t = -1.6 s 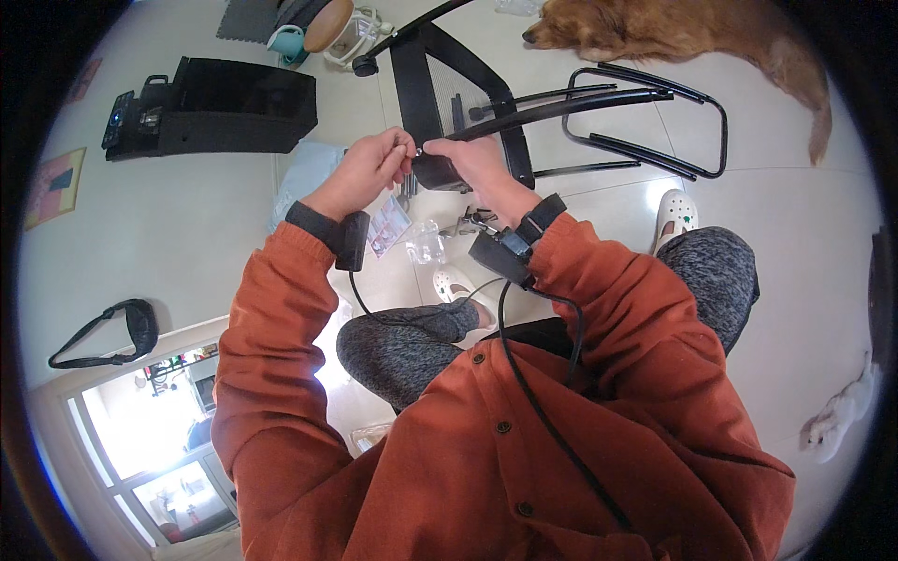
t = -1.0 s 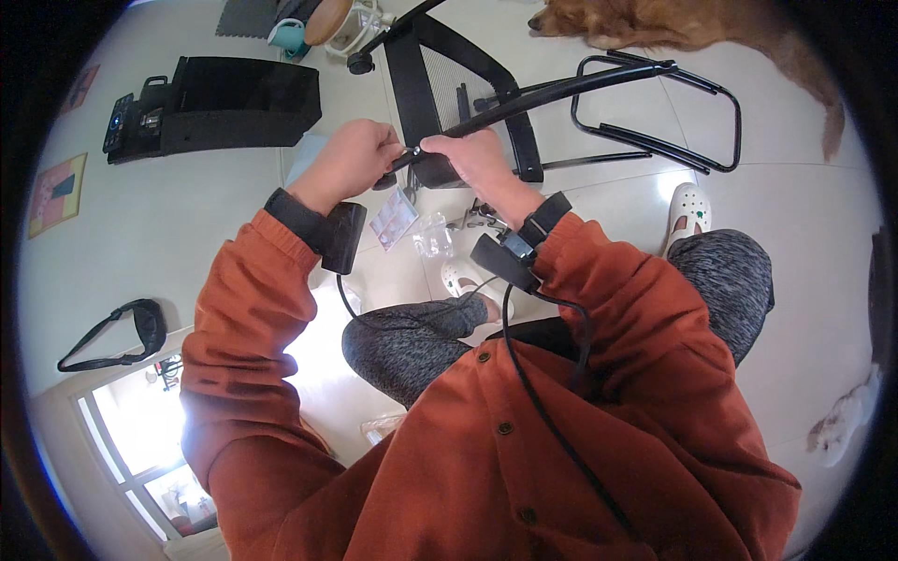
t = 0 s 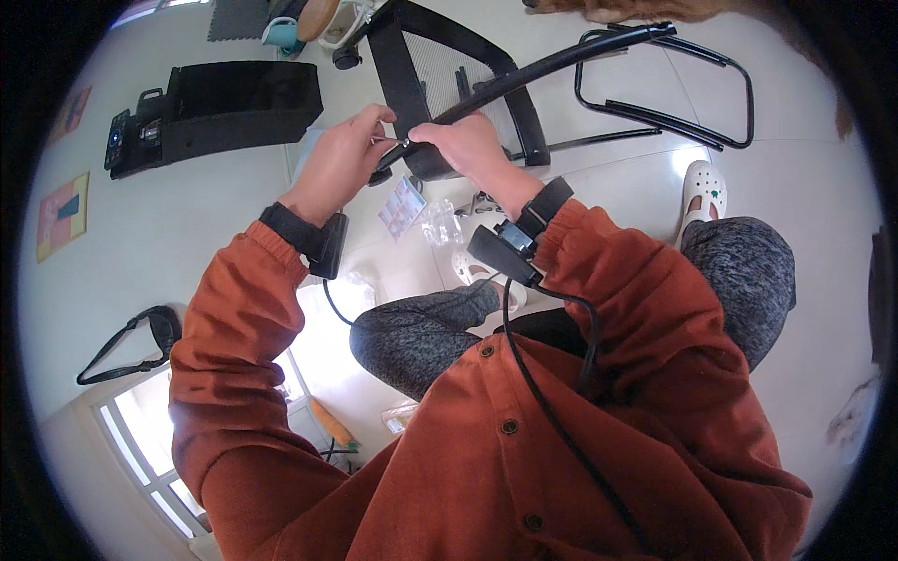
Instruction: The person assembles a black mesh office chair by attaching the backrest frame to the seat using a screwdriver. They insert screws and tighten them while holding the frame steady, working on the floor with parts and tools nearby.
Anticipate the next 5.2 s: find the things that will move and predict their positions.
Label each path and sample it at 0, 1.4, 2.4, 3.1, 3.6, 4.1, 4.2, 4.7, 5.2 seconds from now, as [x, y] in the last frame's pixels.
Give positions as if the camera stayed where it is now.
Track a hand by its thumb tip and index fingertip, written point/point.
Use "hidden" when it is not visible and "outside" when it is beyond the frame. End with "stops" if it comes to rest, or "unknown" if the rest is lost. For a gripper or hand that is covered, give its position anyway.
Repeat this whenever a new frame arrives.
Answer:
curved black armrest tube: [522, 76] [502, 72] [515, 76] [517, 76] [519, 80] [518, 76] [517, 76] [520, 82] [520, 84]
left hand: [388, 142]/[388, 123] [385, 148]/[372, 143] [386, 156]/[385, 153] [365, 139]/[387, 153] [372, 136]/[377, 149] [380, 145]/[389, 142] [370, 146]/[382, 145] [386, 164]/[381, 151] [398, 156]/[394, 155]

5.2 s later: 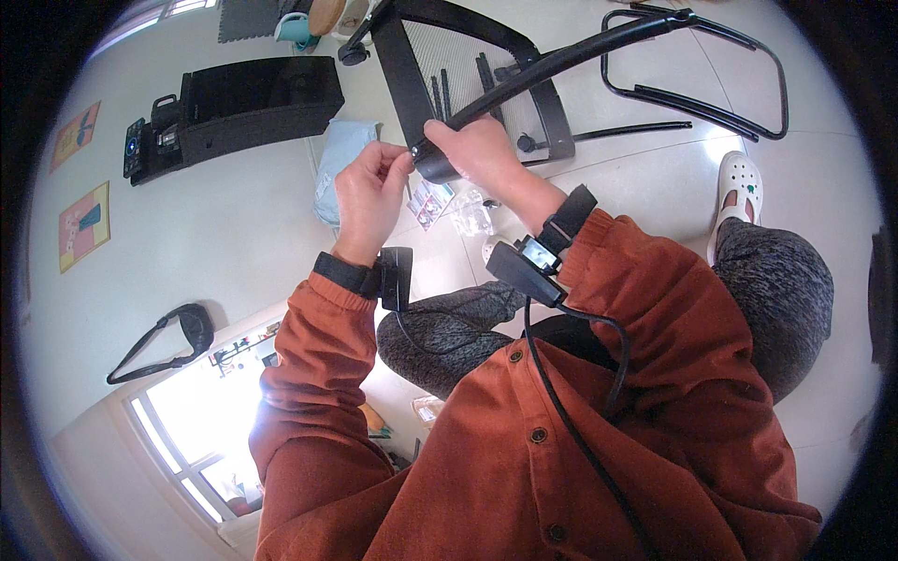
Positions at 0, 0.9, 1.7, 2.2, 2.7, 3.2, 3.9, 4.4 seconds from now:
curved black armrest tube: [533, 74] [521, 70] [507, 77] [513, 82] [509, 77] [510, 79] [515, 75] [512, 67]
small metal hex key: [406, 151] [402, 153] [398, 156] [394, 145] [392, 157] [405, 156] [400, 128] [401, 129]
left hand: [407, 158]/[403, 157] [404, 162]/[403, 154] [390, 167]/[391, 160] [383, 150]/[394, 139] [378, 151]/[395, 178] [399, 142]/[399, 158] [403, 156]/[401, 142] [408, 156]/[407, 135]

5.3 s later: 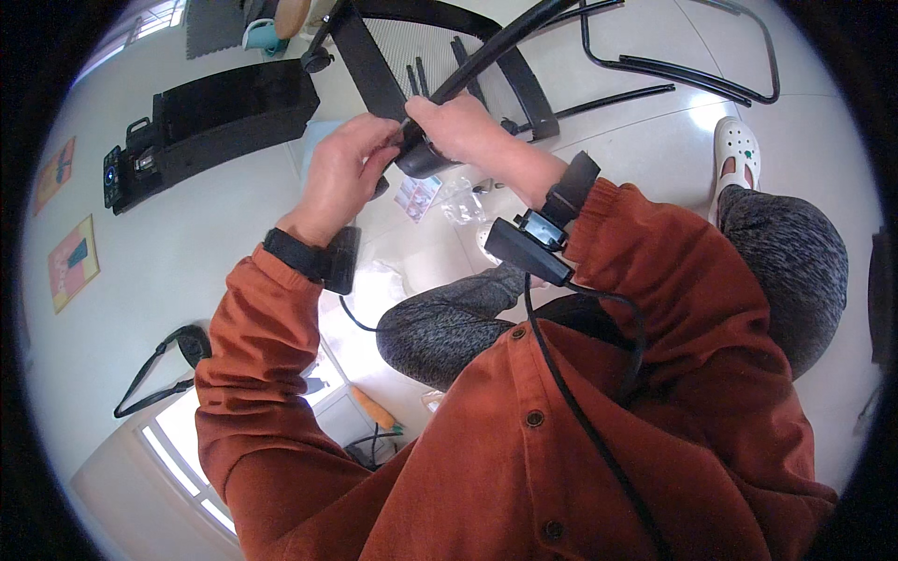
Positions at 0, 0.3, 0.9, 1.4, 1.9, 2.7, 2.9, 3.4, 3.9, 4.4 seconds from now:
small metal hex key: [398, 126] [395, 141] [390, 168] [383, 156] [373, 162] [381, 163] [366, 135] [379, 157] [392, 150] [382, 168]
left hand: [391, 153]/[393, 133] [405, 194]/[411, 190] [397, 178]/[392, 174] [366, 176]/[375, 163] [360, 166]/[378, 188] [378, 154]/[381, 166] [383, 154]/[379, 166] [384, 161]/[377, 160] [380, 146]/[397, 152] [400, 176]/[403, 185]
right hand: [415, 115]/[417, 123] [412, 114]/[419, 134] [409, 124]/[418, 129] [410, 110]/[415, 134] [404, 114]/[418, 142] [396, 140]/[411, 150] [399, 139]/[412, 150] [394, 140]/[406, 154] [397, 140]/[400, 147] [397, 138]/[410, 146]

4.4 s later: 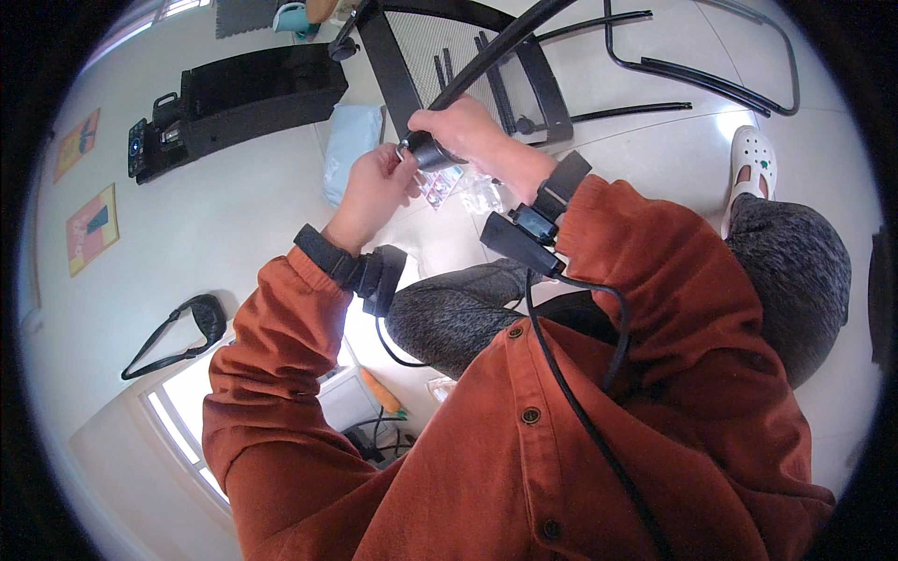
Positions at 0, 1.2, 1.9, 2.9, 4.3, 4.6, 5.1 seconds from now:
curved black armrest tube: [488, 56] [525, 64] [528, 67] [524, 59] [507, 64] [509, 58] [502, 54]
small metal hex key: [398, 151] [391, 145] [394, 144] [395, 112] [386, 129] [395, 130] [389, 136]
left hand: [415, 160]/[417, 169] [381, 141]/[389, 148] [388, 138]/[392, 149] [402, 132]/[393, 132] [381, 131]/[388, 148] [390, 128]/[407, 134] [385, 133]/[390, 153]

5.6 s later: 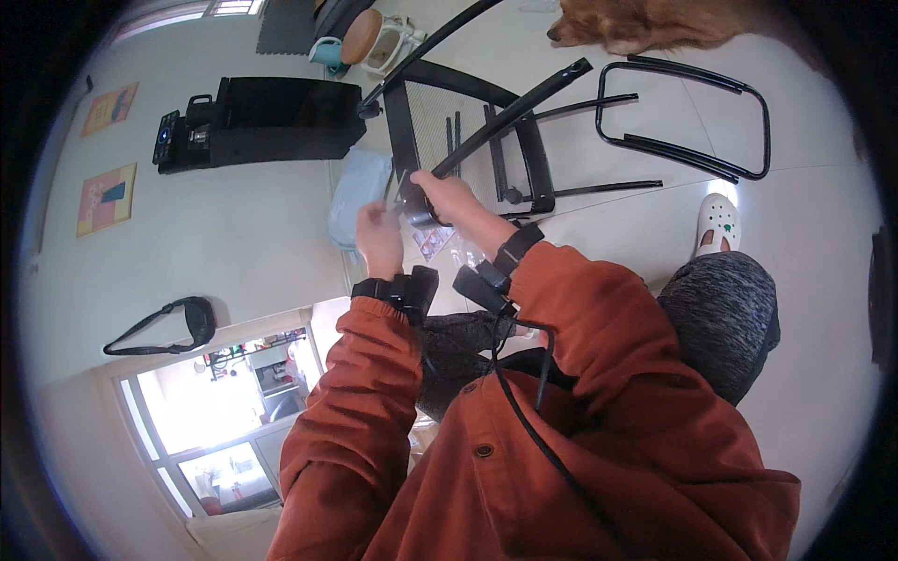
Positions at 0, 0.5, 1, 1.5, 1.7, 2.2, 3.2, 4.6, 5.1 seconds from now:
curved black armrest tube: [494, 125] [517, 176] [534, 191] [527, 171] [524, 156] [523, 148] [520, 152] [516, 143] [516, 142]
small metal hex key: [400, 191] [411, 187] [422, 181] [415, 179] [416, 181] [408, 190] [394, 207] [402, 204] [405, 195]
left hand: [391, 206]/[387, 205] [395, 212]/[400, 196] [397, 205]/[405, 183] [404, 178]/[415, 205] [413, 174]/[420, 203] [415, 196]/[416, 215] [381, 203]/[393, 215] [404, 214]/[402, 211] [394, 200]/[399, 192]
right hand: [413, 180]/[418, 200] [428, 219]/[423, 205] [422, 194]/[423, 200] [415, 192]/[425, 203] [427, 181]/[421, 203] [429, 178]/[430, 200] [429, 182]/[438, 200] [430, 176]/[435, 193] [429, 174]/[435, 195]

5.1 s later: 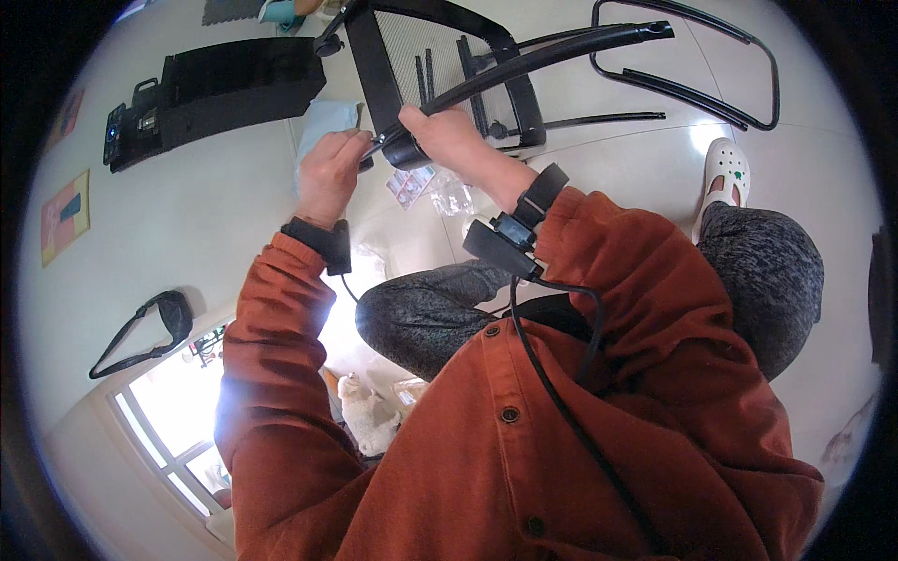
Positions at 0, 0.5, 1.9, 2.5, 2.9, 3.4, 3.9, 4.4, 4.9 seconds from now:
black mesh chair backrest: [442, 73] [443, 74] [451, 74] [451, 77] [449, 88] [454, 86] [456, 84] [453, 85] [443, 88]
curved black armrest tube: [508, 70] [507, 75] [498, 60] [453, 75] [427, 65] [408, 54] [402, 42] [404, 47] [381, 49]
small metal hex key: [375, 140] [361, 144] [373, 146] [369, 145] [394, 145] [393, 142] [396, 138] [399, 135] [386, 149]
left hand: [362, 148]/[367, 138] [359, 148]/[359, 161] [382, 153]/[378, 159] [392, 152]/[368, 107] [365, 141]/[360, 113] [364, 142]/[353, 115] [364, 143]/[356, 115] [363, 144]/[356, 115] [355, 155]/[352, 133]
right hand: [402, 112]/[410, 137] [403, 112]/[409, 140] [400, 113]/[405, 138] [412, 150]/[395, 146] [403, 139]/[393, 133] [399, 148]/[391, 148] [393, 149]/[387, 151] [400, 142]/[384, 141] [395, 156]/[377, 152]

